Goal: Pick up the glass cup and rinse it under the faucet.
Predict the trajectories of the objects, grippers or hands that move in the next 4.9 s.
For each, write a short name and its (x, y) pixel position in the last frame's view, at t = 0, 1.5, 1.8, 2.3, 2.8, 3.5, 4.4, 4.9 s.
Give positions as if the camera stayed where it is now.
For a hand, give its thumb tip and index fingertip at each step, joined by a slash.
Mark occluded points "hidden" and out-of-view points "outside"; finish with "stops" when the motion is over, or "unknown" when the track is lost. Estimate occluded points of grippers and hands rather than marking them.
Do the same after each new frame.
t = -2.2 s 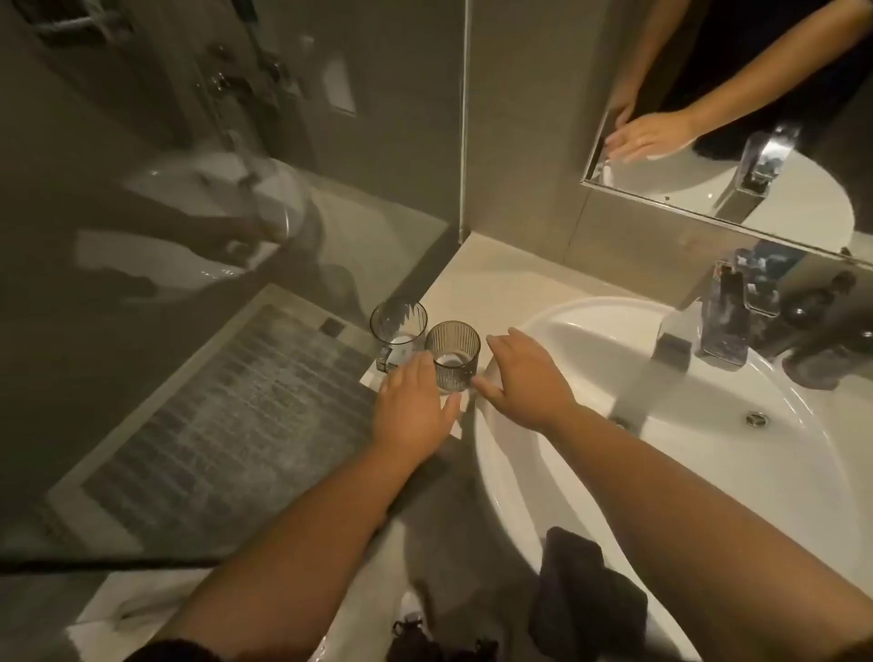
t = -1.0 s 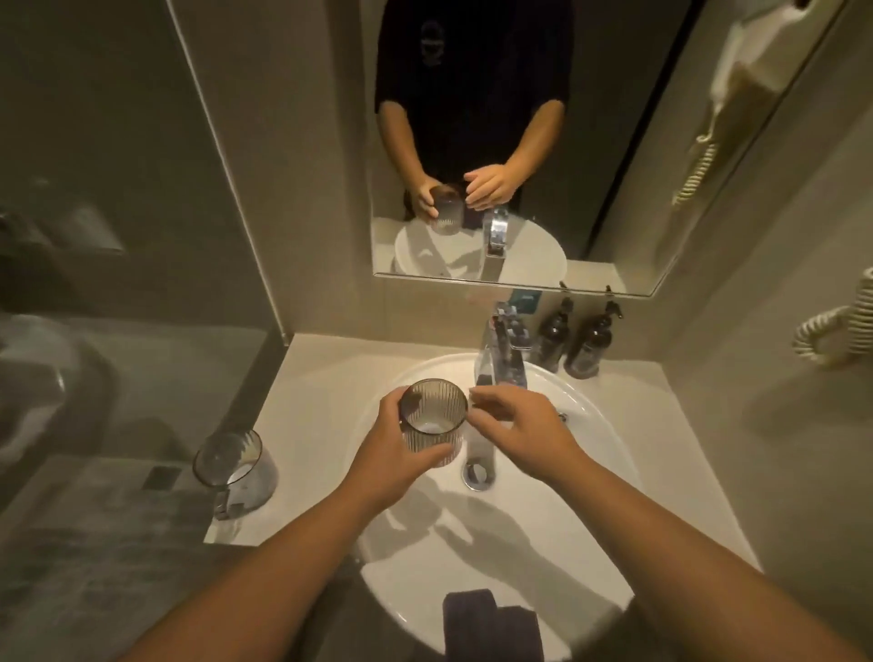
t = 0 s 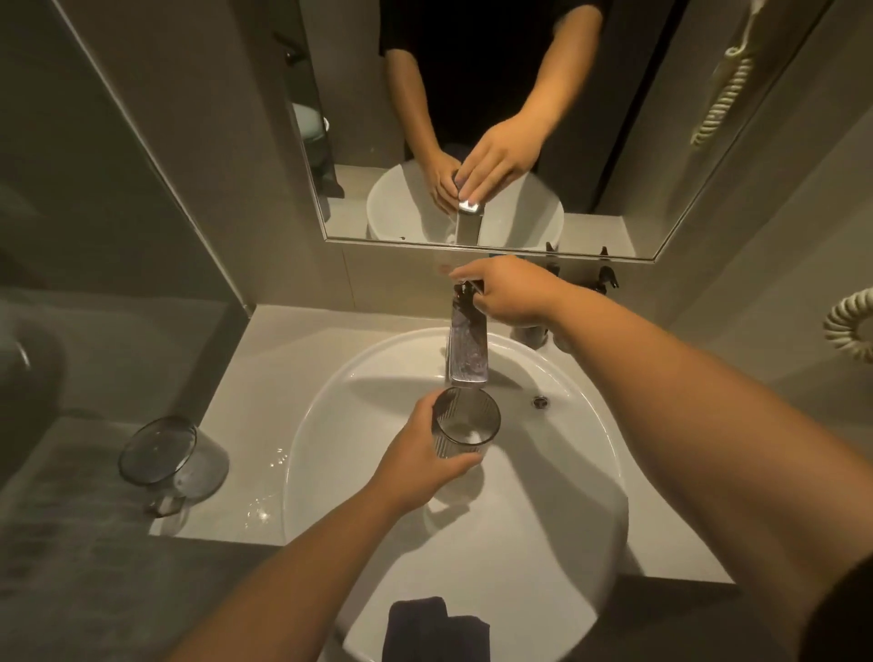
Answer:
ribbed glass tumbler: (464, 423) (444, 457) (460, 441) (464, 426) (452, 427) (454, 424) (444, 429) (402, 450)
left hand: (479, 456)/(449, 392) (468, 451)/(453, 442) (461, 410)/(468, 429) (442, 390)/(475, 396) (424, 383)/(467, 404) (430, 384)/(468, 411) (459, 460)/(440, 397) (372, 486)/(405, 423)
right hand: (483, 291)/(451, 270) (476, 293)/(449, 273) (507, 314)/(518, 256) (485, 399)/(465, 420) (472, 408)/(465, 393) (463, 387)/(450, 389) (500, 306)/(510, 254) (480, 357)/(475, 308)

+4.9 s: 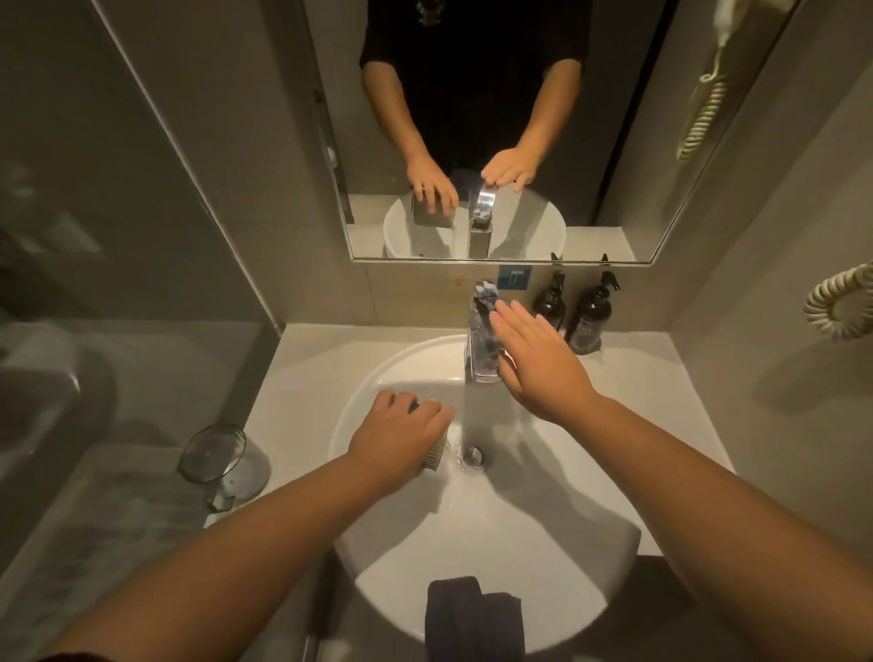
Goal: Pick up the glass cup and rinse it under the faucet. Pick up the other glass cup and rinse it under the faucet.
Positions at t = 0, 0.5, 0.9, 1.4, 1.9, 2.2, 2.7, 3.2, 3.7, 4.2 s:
ribbed glass tumbler: (431, 445) (372, 403) (370, 458) (300, 429) (296, 400) (298, 400) (299, 406) stops
glass mug with handle: (224, 464) (224, 464) (224, 464) (224, 464) (224, 464) (224, 464) (224, 464) (224, 464) (213, 467) (288, 433)
left hand: (406, 479)/(433, 419) (409, 443)/(439, 404) (387, 487)/(348, 416) (303, 460)/(270, 397) (296, 425)/(276, 383) (296, 422)/(274, 389) (295, 429)/(274, 399) (190, 468)/(172, 456) (213, 501)/(213, 509) (267, 460)/(272, 489)
right hand: (499, 355)/(492, 312) (502, 358)/(498, 312) (424, 460)/(411, 411) (316, 451)/(311, 397) (315, 416)/(311, 382) (314, 412)/(310, 387) (320, 410)/(320, 401) (285, 447)/(281, 439) (227, 495)/(222, 451) (288, 470)/(309, 400)

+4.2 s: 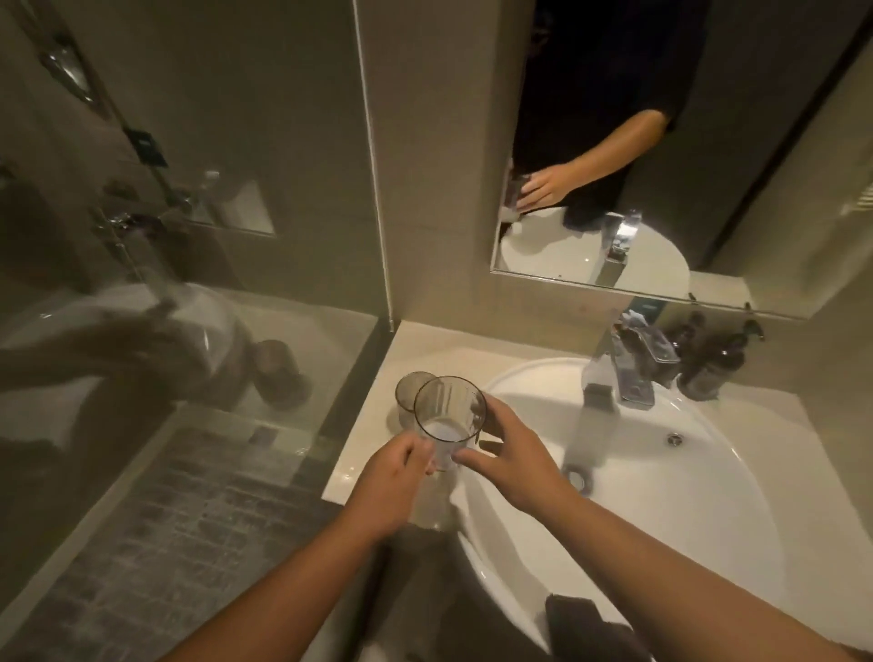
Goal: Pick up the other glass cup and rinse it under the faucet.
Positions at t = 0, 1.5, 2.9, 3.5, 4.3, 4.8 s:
glass mug with handle: (449, 419) (633, 436) (624, 459) (633, 450) (625, 439) (635, 458)
chrome faucet lever: (651, 340) (638, 321) stops
left hand: (431, 440)/(432, 467) (602, 454)/(611, 474) (584, 441)/(585, 454) (588, 421)/(599, 440) (564, 445)/(579, 453) (595, 456)/(603, 463)
right hand: (449, 453)/(468, 393) (640, 321)/(622, 312) (688, 368)/(694, 345) (650, 428)/(622, 442) (643, 406)/(617, 420) (654, 428)/(632, 451)

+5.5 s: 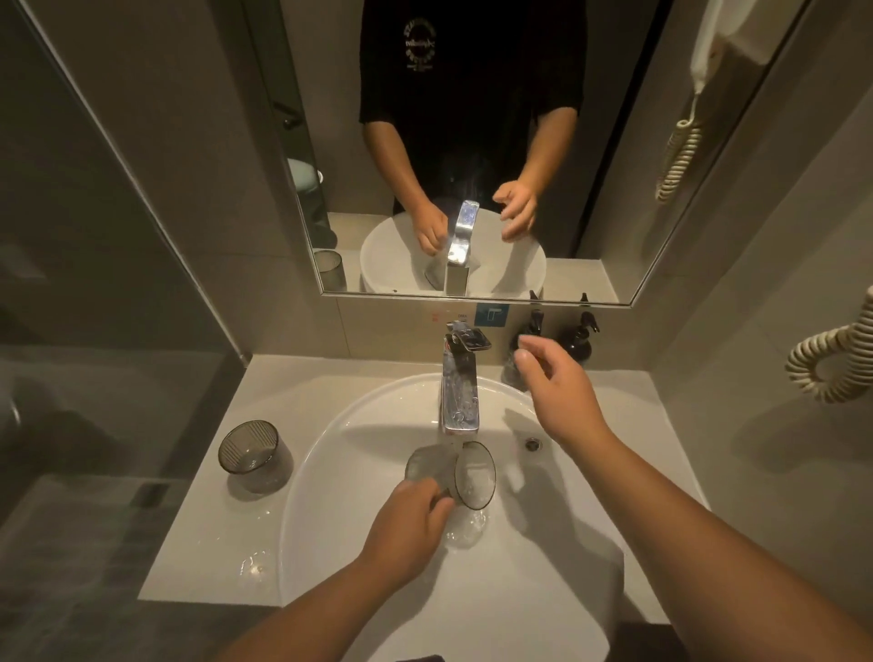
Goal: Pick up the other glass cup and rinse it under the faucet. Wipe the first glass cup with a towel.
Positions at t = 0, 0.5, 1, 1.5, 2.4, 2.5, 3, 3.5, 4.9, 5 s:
glass mug with handle: (453, 474) (407, 474) (399, 461) (308, 548) (202, 537) (206, 533) (211, 529) stops
dark folded towel: (426, 659) (426, 659) (426, 659) (426, 659) (426, 659) (426, 659) (426, 659) outside (357, 530) (338, 514)
chrome faucet lever: (469, 336) (465, 350) stops
left hand: (446, 495)/(434, 515) (393, 551)/(396, 544) (346, 538)/(355, 544) (260, 584)/(271, 610) (164, 575)/(170, 593) (170, 572)/(174, 589) (151, 591)/(144, 570) outside (186, 589)/(167, 569) (181, 565)/(175, 566)
right hand: (519, 353)/(515, 338) (483, 411)/(466, 365) (480, 403)/(466, 349) (389, 498)/(381, 446) (201, 576)/(220, 507) (205, 569)/(222, 502) (300, 550)/(314, 514) outside (326, 567)/(315, 532) (305, 541)/(294, 513)

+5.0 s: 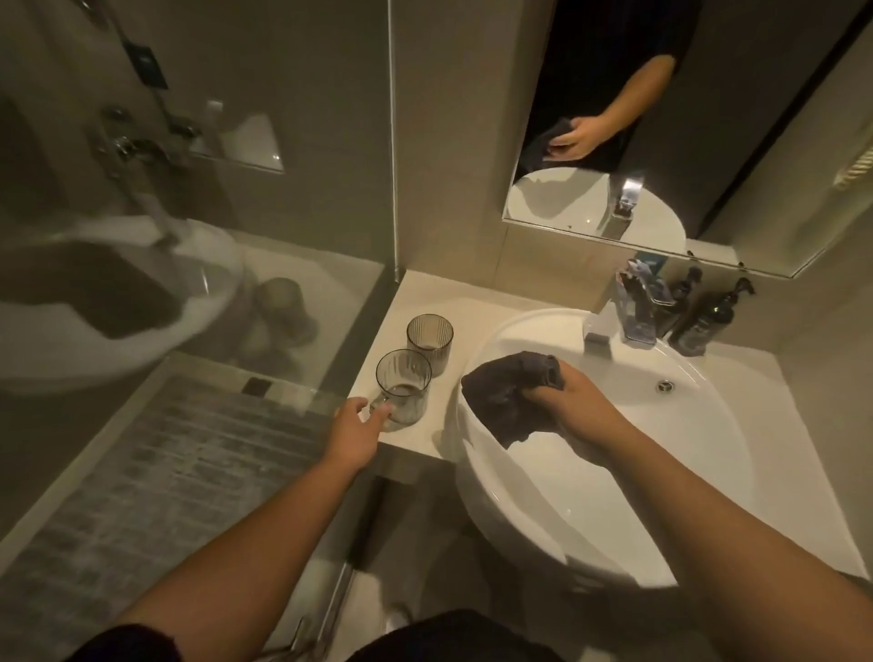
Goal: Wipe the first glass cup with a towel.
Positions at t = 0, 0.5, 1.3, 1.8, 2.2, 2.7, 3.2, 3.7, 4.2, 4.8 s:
glass mug with handle: (404, 385) (430, 379) (494, 335) (532, 311) (554, 319) (559, 303) (578, 288) (579, 301) (585, 303) (579, 299)
dark folded towel: (509, 394) (455, 326) (512, 348) (537, 322) (558, 329) (572, 316) (588, 301) (588, 317) (593, 318) (594, 307)
left hand: (393, 400)/(373, 406) (411, 385)/(411, 406) (507, 369)/(495, 376) (464, 284)/(475, 288) (524, 271)/(539, 274) (533, 246)/(550, 272) (560, 236)/(564, 243) (567, 257)/(571, 252) (555, 244)/(578, 261) (555, 223)/(587, 252)
right hand: (522, 390)/(509, 370) (475, 327)/(460, 306) (518, 350)/(500, 334) (547, 326)/(545, 306) (556, 332)/(545, 302) (566, 321)/(574, 292) (592, 302)/(587, 277) (594, 319)/(582, 288) (593, 330)/(584, 302) (613, 313)/(581, 281)

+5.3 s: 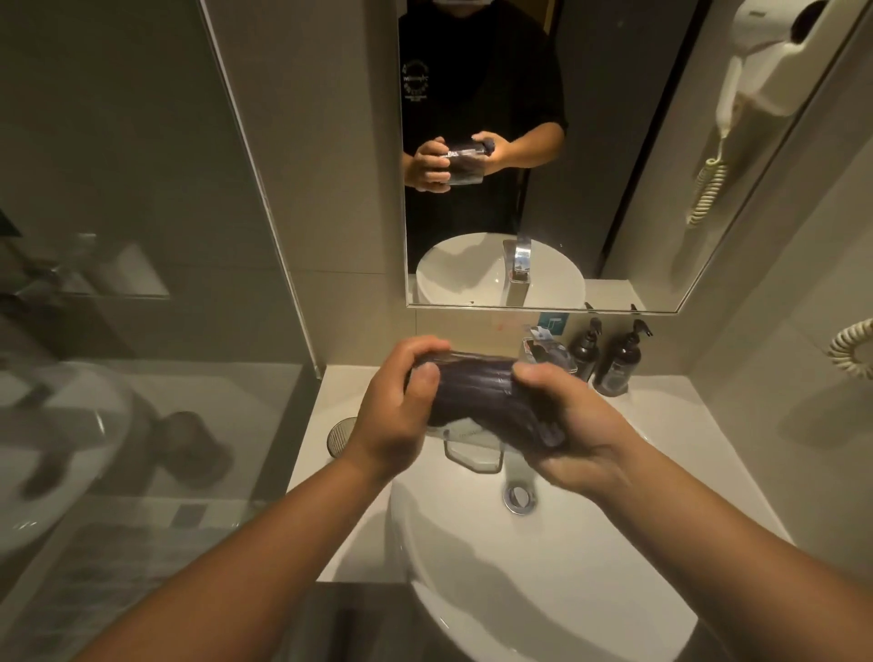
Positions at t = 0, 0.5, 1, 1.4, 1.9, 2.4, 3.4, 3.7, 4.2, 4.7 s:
glass mug with handle: (461, 396) (448, 385) (447, 394) (425, 386) (457, 375) (456, 374) (473, 373) (479, 355) (470, 375) (473, 369)
dark folded towel: (494, 401) (517, 380) (486, 351) (450, 350) (509, 356) (503, 331) (518, 326) (535, 319) (503, 311) (515, 314)
left hand: (431, 361)/(451, 346) (406, 358)/(450, 382) (430, 347)/(484, 371) (430, 338)/(480, 342) (430, 333)/(464, 336) (426, 324)/(478, 334) (426, 315)/(505, 331) (431, 309)/(472, 328) (434, 306)/(509, 324) (433, 306)/(487, 329)
right hand: (502, 386)/(483, 365) (487, 424)/(505, 362) (486, 406)/(483, 386) (431, 426)/(442, 357) (509, 358)/(487, 323) (496, 391)/(497, 324) (527, 368)/(520, 307) (537, 348)/(533, 287) (511, 372)/(505, 309) (509, 361)/(515, 300)

